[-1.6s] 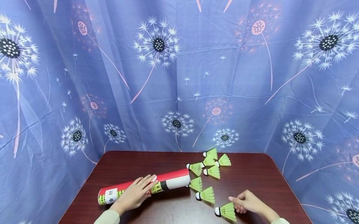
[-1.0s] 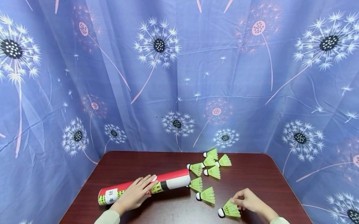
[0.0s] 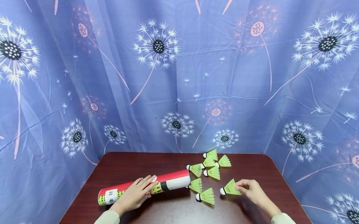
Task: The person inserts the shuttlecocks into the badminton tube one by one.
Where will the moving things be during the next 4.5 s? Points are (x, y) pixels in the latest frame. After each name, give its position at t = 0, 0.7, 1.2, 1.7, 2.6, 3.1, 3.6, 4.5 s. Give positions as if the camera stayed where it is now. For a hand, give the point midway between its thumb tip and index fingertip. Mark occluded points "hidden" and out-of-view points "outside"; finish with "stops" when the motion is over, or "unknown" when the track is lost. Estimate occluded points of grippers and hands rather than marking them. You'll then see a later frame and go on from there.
yellow-green shuttlecock: (231, 189) (218, 174) (211, 172) (200, 173) (195, 174) (195, 174) (193, 176) hidden
right hand: (237, 188) (227, 175) (218, 172) (208, 172) (201, 176) (199, 177) (196, 179) (203, 178)

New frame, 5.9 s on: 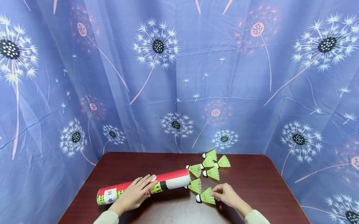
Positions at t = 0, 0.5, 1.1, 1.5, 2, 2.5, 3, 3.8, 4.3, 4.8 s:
yellow-green shuttlecock: (206, 197) (209, 191) (209, 174) (200, 171) (195, 171) (194, 173) (193, 172) (191, 175) hidden hidden
right hand: (213, 194) (218, 192) (218, 177) (210, 174) (202, 175) (199, 178) (198, 178) (194, 180) (196, 177) (202, 179)

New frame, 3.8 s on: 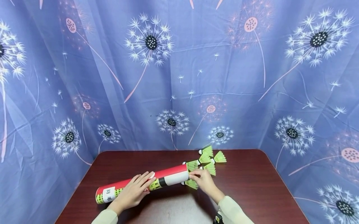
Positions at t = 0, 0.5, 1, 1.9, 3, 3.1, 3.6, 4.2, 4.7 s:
yellow-green shuttlecock: (191, 183) (191, 183) (191, 183) (195, 180) (191, 171) (191, 171) (189, 172) (187, 174) hidden
right hand: (190, 176) (193, 173) (198, 176) (202, 181) (199, 174) (197, 175) (194, 176) (190, 177) (189, 180)

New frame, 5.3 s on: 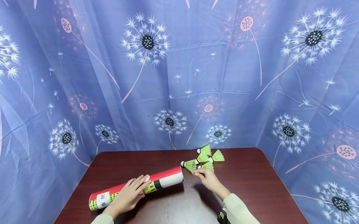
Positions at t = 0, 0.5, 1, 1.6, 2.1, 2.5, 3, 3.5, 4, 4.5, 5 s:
yellow-green shuttlecock: (207, 166) (207, 166) (205, 168) (206, 171) (206, 173) (200, 173) (190, 175) (188, 175) (187, 176) (185, 177) hidden
right hand: (195, 174) (210, 164) (212, 168) (211, 173) (213, 175) (208, 176) (197, 177) (192, 179) (192, 178) (189, 179) (186, 180)

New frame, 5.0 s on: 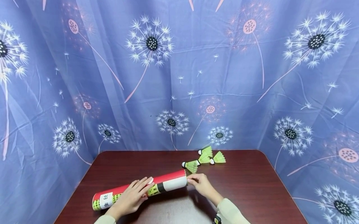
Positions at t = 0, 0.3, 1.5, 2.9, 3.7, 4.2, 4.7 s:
yellow-green shuttlecock: (190, 166) (190, 166) (190, 167) (192, 169) (189, 173) (188, 173) (186, 174)
right hand: (188, 181) (188, 182) (197, 169) (200, 172) (196, 176) (192, 177) (188, 177)

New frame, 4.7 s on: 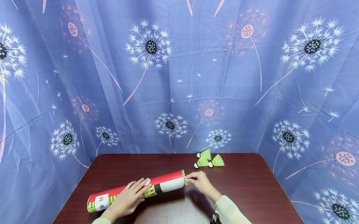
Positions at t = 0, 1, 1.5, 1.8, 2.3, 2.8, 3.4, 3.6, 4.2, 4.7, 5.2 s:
yellow-green shuttlecock: (201, 162) (201, 162) (201, 162) (201, 162) (201, 163) (199, 166) (197, 167) (196, 167) (192, 170) (188, 174) (185, 176)
right hand: (187, 180) (185, 182) (199, 168) (210, 161) (207, 163) (206, 166) (205, 167) (204, 168) (200, 171) (195, 176) (191, 179)

